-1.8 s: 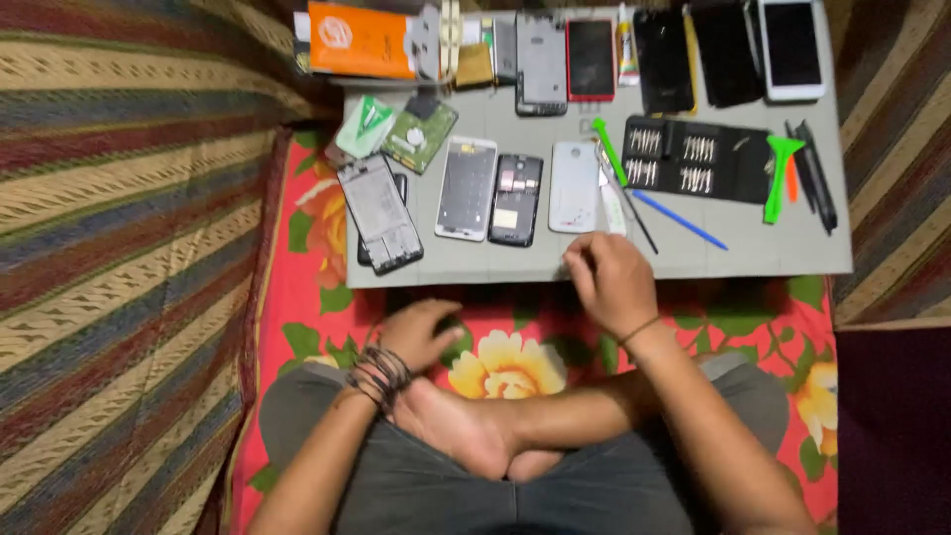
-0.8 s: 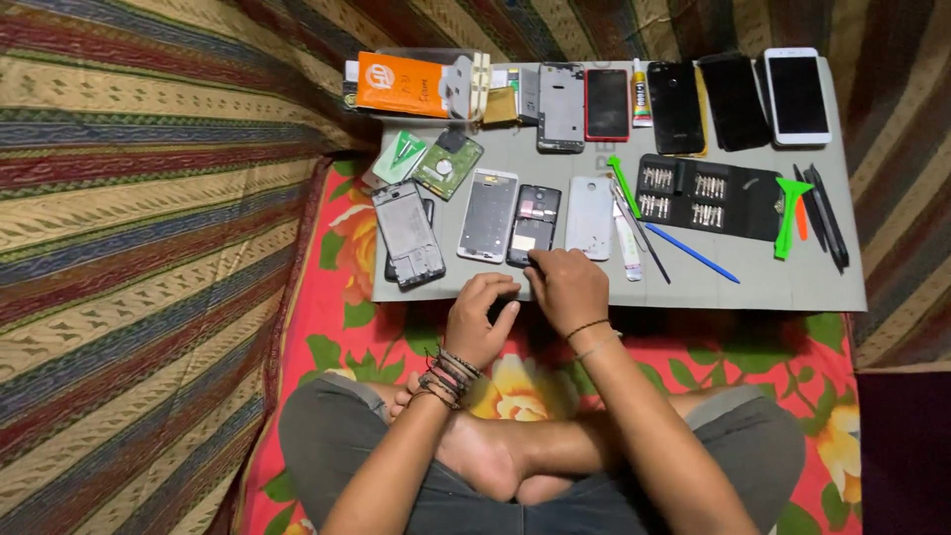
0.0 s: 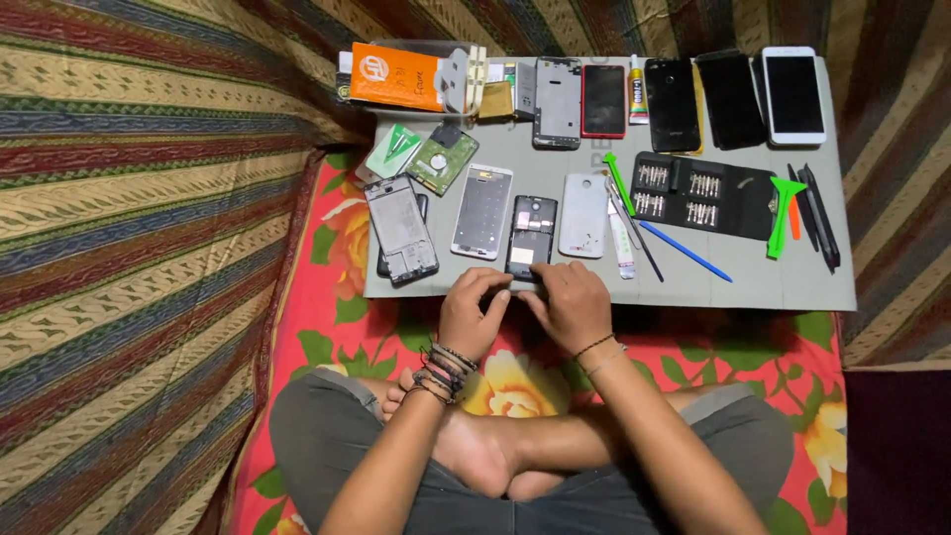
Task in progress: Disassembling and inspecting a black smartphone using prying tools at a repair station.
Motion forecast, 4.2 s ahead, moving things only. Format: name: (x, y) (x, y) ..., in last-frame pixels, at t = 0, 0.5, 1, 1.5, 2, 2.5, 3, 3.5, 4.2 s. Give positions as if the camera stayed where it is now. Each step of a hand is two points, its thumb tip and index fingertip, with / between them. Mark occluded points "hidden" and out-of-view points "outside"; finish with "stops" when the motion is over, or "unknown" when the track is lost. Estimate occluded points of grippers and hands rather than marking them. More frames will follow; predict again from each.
black smartphone without back cover: (530, 236) (571, 235) (551, 226) (521, 224) (541, 223) (546, 224) (538, 228) (517, 226) (500, 227)
copper precision screwdriver: (589, 332) (589, 332) (589, 332) (589, 332) (589, 332) (589, 332) (589, 332) (573, 331) (542, 330)
left hand: (504, 292)/(512, 279) (508, 272)/(512, 271) (500, 252)/(515, 228) (476, 236)/(515, 231) (489, 236)/(522, 231) (493, 237)/(520, 225) (491, 237)/(518, 226) (486, 240)/(512, 225) (482, 232)/(517, 222)
right hand: (526, 291)/(537, 269) (549, 277)/(553, 264) (561, 294)/(565, 281) (675, 256)/(680, 252) (649, 263)/(651, 255) (649, 263)/(649, 251) (656, 263)/(660, 254) (587, 330)/(601, 332) (570, 332)/(552, 320)

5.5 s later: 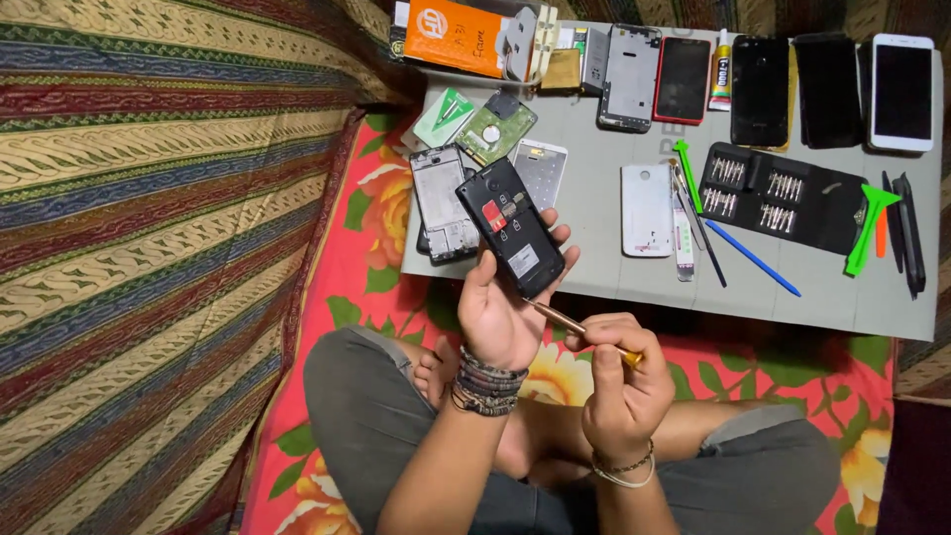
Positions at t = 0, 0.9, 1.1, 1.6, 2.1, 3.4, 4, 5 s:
black smartphone without back cover: (510, 227) (511, 239) (513, 242) (510, 240) (504, 248) (505, 256) stops
copper precision screwdriver: (580, 330) (586, 335) (587, 335) (574, 330) (565, 328) stops
left hand: (492, 256)/(521, 208) (492, 266)/(510, 222) (496, 268)/(515, 223) (490, 269)/(515, 223) (488, 276)/(508, 232) (483, 279)/(496, 241) stops
right hand: (600, 346)/(591, 338) (605, 349)/(597, 341) (607, 349)/(598, 341) (584, 330)/(582, 330) (572, 332)/(562, 298) (575, 321)/(556, 311) (563, 331)/(555, 308) (568, 327)/(557, 310)

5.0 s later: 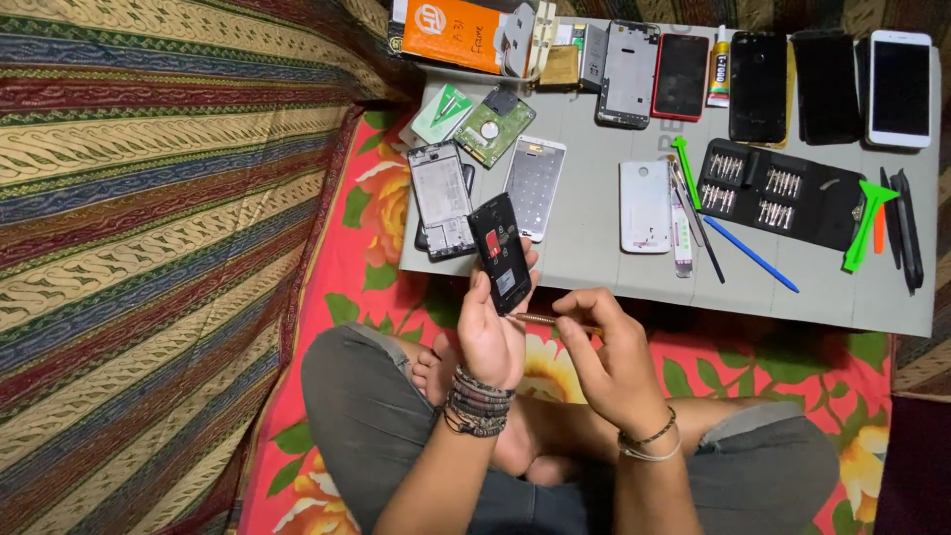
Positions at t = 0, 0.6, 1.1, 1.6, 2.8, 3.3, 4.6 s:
black smartphone without back cover: (499, 253) (503, 252) (498, 252) (502, 253) (506, 280) (514, 305) (522, 307)
copper precision screwdriver: (559, 322) (562, 324) (556, 322) (561, 325) (594, 324) (610, 318) (616, 313)
left hand: (480, 274)/(493, 239) (483, 274)/(496, 238) (479, 273)/(490, 238) (481, 274)/(495, 239) (480, 288)/(524, 259) (498, 318)/(558, 275) (465, 283)/(554, 272)
right hand: (566, 320)/(555, 303) (567, 320)/(559, 303) (556, 328)/(552, 304) (560, 323)/(559, 309) (614, 331)/(612, 319) (628, 329)/(624, 317) (613, 325)/(597, 292)

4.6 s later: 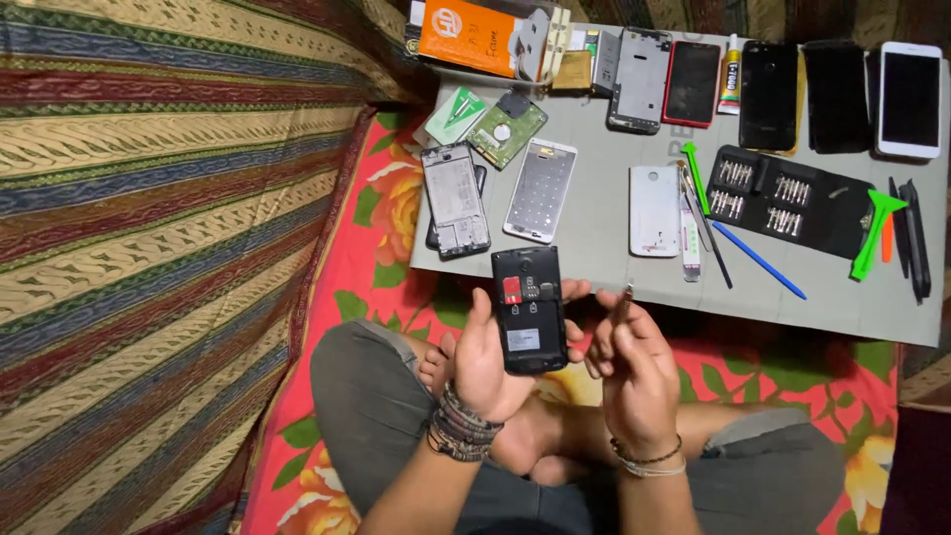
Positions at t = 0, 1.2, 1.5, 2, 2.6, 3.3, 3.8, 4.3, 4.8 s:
black smartphone without back cover: (529, 309) (535, 356) (536, 363) (531, 344) (546, 360) (549, 352) (554, 351) (581, 247) (587, 236)
copper precision screwdriver: (623, 317) (605, 342) (605, 351) (643, 339) (638, 348) (719, 258) (729, 241) (699, 220) (682, 232)
left hand: (472, 284)/(561, 275) (503, 338)/(548, 365) (504, 348)/(552, 370) (491, 308)/(571, 318) (511, 330)/(579, 340) (517, 325)/(576, 334) (518, 319)/(580, 331) (568, 234)/(596, 226) (552, 212)/(600, 213)
right hand: (620, 327)/(603, 295) (585, 363)/(580, 348) (591, 369)/(582, 361) (609, 344)/(603, 341) (601, 360)/(598, 350) (693, 257)/(697, 254) (700, 248)/(709, 241) (674, 237)/(683, 232) (675, 245)/(676, 226)

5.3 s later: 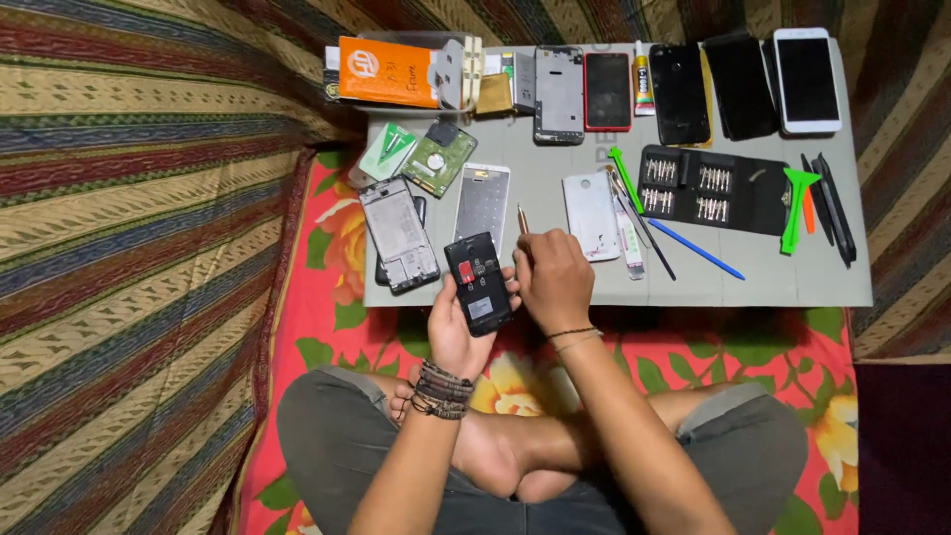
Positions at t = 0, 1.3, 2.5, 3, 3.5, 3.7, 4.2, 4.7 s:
black smartphone without back cover: (478, 284) (480, 284) (485, 321) (473, 387) (469, 401) (471, 407) (463, 407) (459, 404)
copper precision screwdriver: (525, 232) (487, 248) stops
flat metal pry tool with white label: hidden (625, 242) (609, 279) (542, 390) (514, 433) (516, 444) stops
left hand: (445, 276)/(481, 258) (448, 268)/(483, 251) (448, 301)/(498, 285) (442, 354)/(496, 317) (447, 371)/(490, 323) (448, 382)/(491, 329) (442, 387)/(487, 333) (442, 395)/(483, 338)
right hand: (521, 254)/(525, 245) (635, 267)/(642, 253) (599, 294)/(606, 263) (521, 378)/(518, 357) (517, 426)/(494, 385) (504, 419)/(494, 388) (508, 424)/(488, 383) (504, 418)/(486, 385)

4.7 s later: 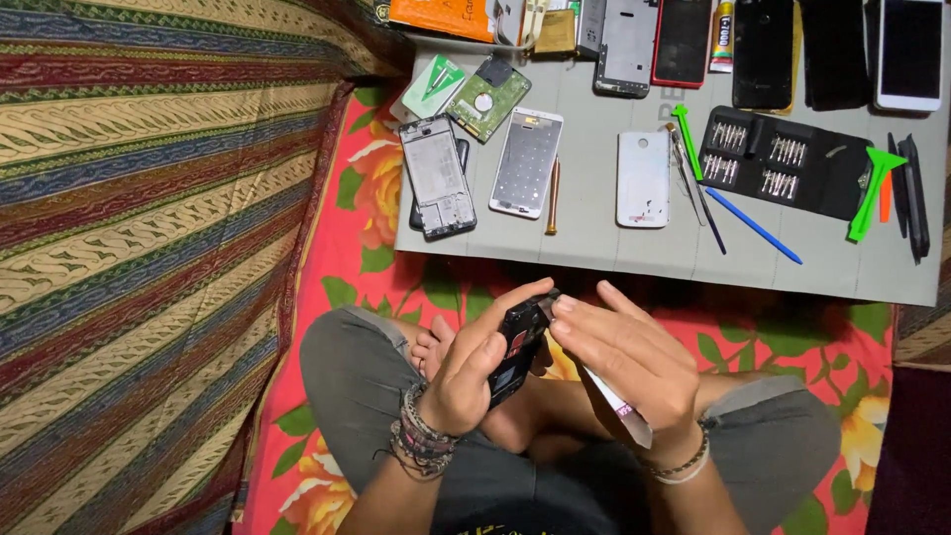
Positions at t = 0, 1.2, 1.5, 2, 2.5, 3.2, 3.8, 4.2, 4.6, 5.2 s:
flat metal pry tool with white label: (606, 386) (608, 384) (601, 393) (631, 378) (638, 326) (611, 379) (610, 382) (611, 375) (632, 331) (657, 302)
left hand: (501, 337)/(545, 286) (508, 329)/(554, 285) (523, 341)/(566, 288) (517, 351)/(560, 298) (514, 347)/(558, 306) (506, 341)/(546, 291) (515, 342)/(550, 292) (520, 340)/(551, 292) (522, 352)/(560, 309) (509, 332)/(553, 296)
right hand: (567, 365)/(550, 331) (579, 346)/(552, 329) (577, 355)/(551, 341) (575, 354)/(567, 335) (601, 342)/(580, 313) (548, 355)/(549, 334) (552, 352)/(552, 337) (553, 354)/(555, 331) (593, 350)/(572, 328) (618, 320)/(596, 299)

